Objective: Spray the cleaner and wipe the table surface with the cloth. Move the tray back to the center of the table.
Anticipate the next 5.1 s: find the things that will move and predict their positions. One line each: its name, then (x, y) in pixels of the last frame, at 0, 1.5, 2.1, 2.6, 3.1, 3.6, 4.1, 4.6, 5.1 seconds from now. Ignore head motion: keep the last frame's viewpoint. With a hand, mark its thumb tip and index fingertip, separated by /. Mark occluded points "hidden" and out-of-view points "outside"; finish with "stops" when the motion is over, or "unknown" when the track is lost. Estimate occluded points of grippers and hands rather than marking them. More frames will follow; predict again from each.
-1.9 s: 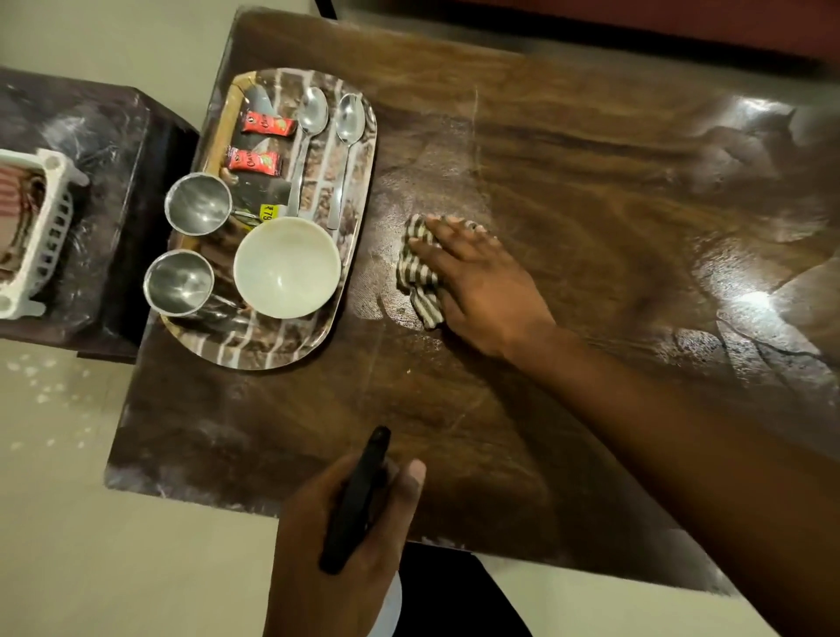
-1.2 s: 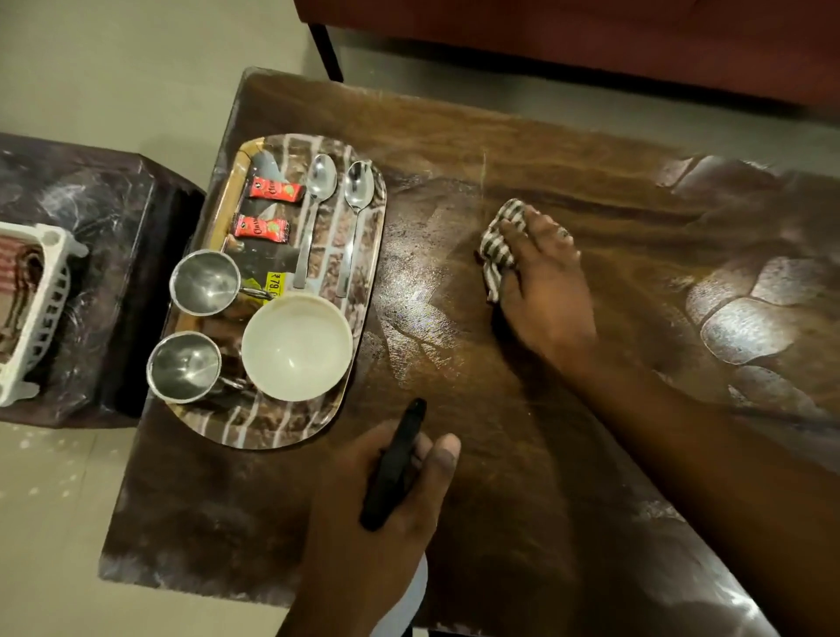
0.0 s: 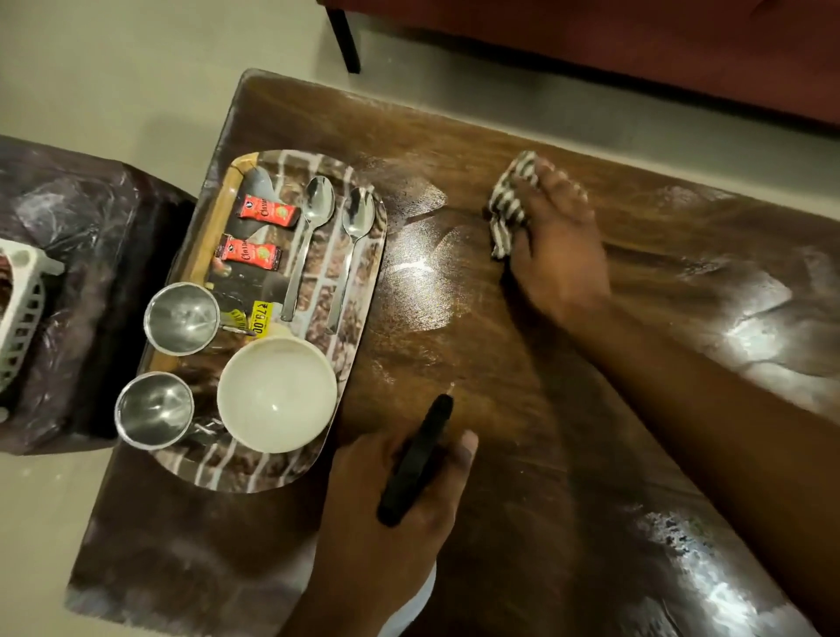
white spray bottle with black trigger: (404, 552) outside outside (102, 633) stops
green and white checked cloth: (522, 201) outside (272, 579) (300, 590) stops
patterned tray with cups, bowl, spoons and candies: (266, 320) (266, 320) (266, 320) (266, 320) (281, 315) (295, 314) (295, 308) (286, 351) hidden
left hand: (479, 440)/(426, 497) outside outside outside (214, 576)/(188, 538) (222, 486)/(189, 470) (210, 476)/(179, 456) outside unknown
right hand: (516, 229)/(514, 174) outside (301, 627)/(269, 569) (281, 559)/(287, 490) (304, 196)/(308, 183) (303, 154)/(291, 160) (335, 139)/(326, 140) outside unknown

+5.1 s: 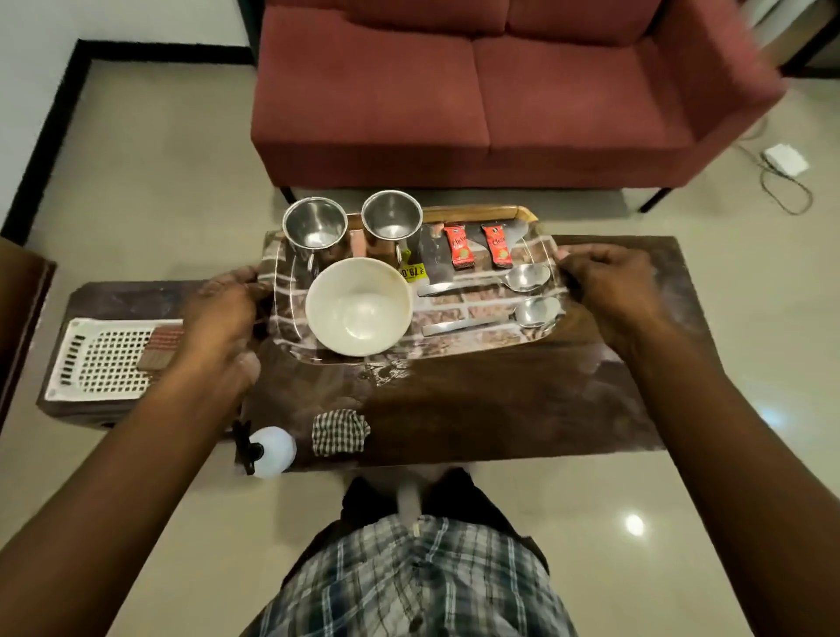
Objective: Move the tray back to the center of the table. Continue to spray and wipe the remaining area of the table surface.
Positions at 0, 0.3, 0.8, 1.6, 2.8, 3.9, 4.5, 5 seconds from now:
patterned tray with cups, bowl, spoons and candies: (413, 284) (508, 302) (584, 309) (528, 303) (506, 327) (512, 318) stops
left hand: (274, 292)/(290, 266) (373, 292)/(389, 265) (471, 305)/(484, 285) (450, 294)/(457, 281) (442, 321)/(445, 310) (469, 319)/(471, 311) (295, 427)/(296, 417) (198, 481)/(196, 435)
right hand: (567, 263)/(563, 263) (676, 295)/(667, 292) (745, 294)/(736, 288) (632, 292)/(630, 288) (579, 318)/(578, 313) (549, 330)/(542, 316) (394, 418)/(379, 407) (303, 449)/(298, 431)

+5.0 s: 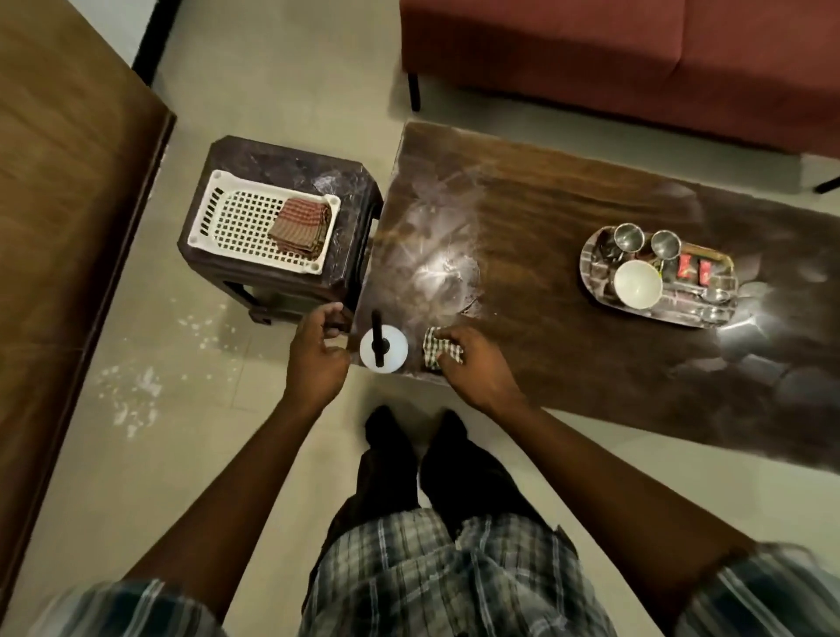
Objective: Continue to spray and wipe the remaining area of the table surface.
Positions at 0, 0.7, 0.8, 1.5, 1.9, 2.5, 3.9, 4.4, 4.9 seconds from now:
white spray bottle with black trigger: (382, 347) (390, 345) (392, 343) (430, 265) (432, 261) (430, 240) (402, 236) (401, 247) (406, 286)
green and white checked cloth: (444, 348) (448, 361) (449, 362) (515, 236) (510, 223) (515, 177) (403, 145) (490, 160) (496, 206)
left hand: (339, 360)/(340, 315) (404, 324)/(388, 295) (406, 319)/(395, 292) (457, 195)/(454, 216) (466, 191)/(458, 214) (451, 165)/(444, 189) (412, 157)/(407, 184) (417, 169)/(413, 194) (436, 213)/(427, 238)
right hand: (445, 357)/(439, 338) (443, 366)/(439, 343) (442, 367)/(438, 345) (515, 234)/(522, 201) (509, 220)/(511, 187) (506, 171)/(505, 146) (409, 138)/(396, 112) (478, 162)/(480, 134) (488, 202)/(483, 175)

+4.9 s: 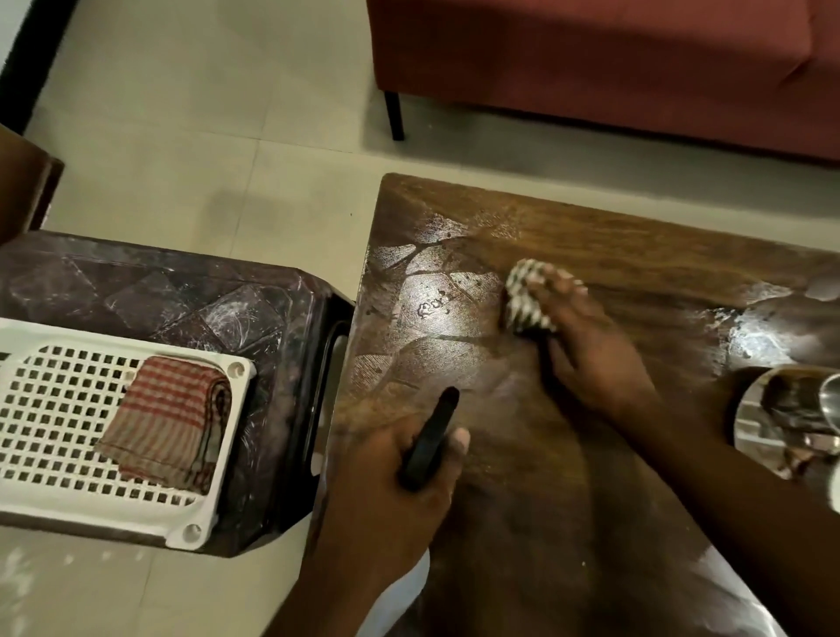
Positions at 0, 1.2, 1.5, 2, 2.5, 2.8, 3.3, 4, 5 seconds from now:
white spray bottle with black trigger: (400, 558) (351, 585) (345, 590) outside outside outside outside outside outside
green and white checked cloth: (535, 296) (476, 213) (346, 424) (359, 451) (544, 516) (682, 553) (540, 504) (379, 458) outside
left hand: (465, 431)/(441, 466) (417, 467)/(404, 471) (397, 474)/(391, 484) (394, 572)/(385, 593) outside outside outside outside outside
right hand: (549, 331)/(533, 278) (474, 239)/(481, 198) (390, 439)/(350, 421) (388, 476)/(345, 438) (550, 582)/(537, 519) (673, 592)/(697, 538) (548, 542)/(546, 480) (386, 496)/(375, 432) outside

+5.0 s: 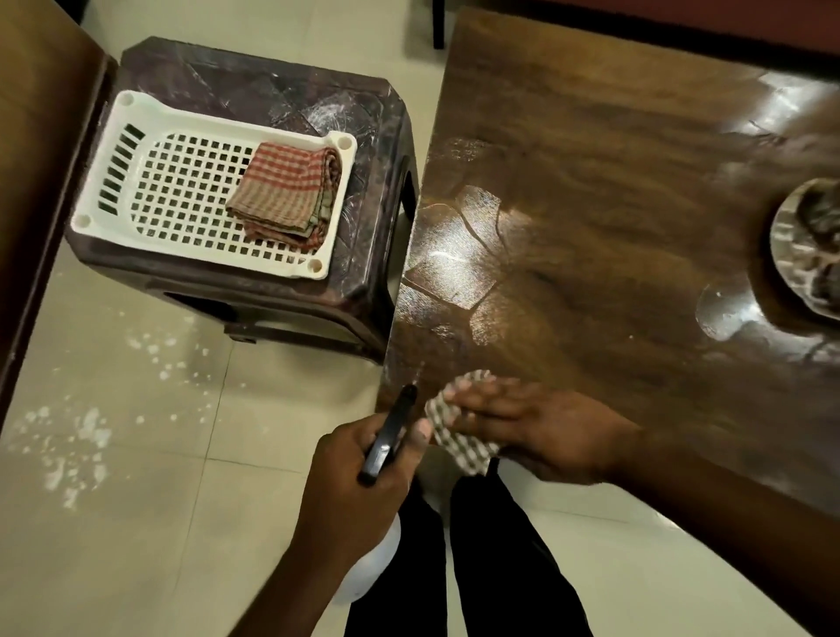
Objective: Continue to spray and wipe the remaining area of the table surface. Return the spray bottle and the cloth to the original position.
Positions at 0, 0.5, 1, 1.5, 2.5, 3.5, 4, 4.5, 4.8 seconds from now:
white spray bottle with black trigger: (369, 532) (419, 621) outside (442, 619) (480, 532) hidden hidden outside outside
green and white checked cloth: (465, 420) (481, 441) (629, 455) (715, 367) (628, 477) hidden hidden outside (173, 91)
left hand: (425, 422)/(395, 466) (490, 518)/(472, 547) (581, 536)/(557, 549) (490, 504)/(476, 516) (488, 428)/(468, 415) unknown
right hand: (491, 440)/(452, 409) (513, 481)/(493, 427) (607, 480)/(607, 431) (669, 376)/(694, 338) (628, 502)/(628, 453) outside outside/(49, 301) (91, 74)/(129, 66) (219, 131)/(226, 132)

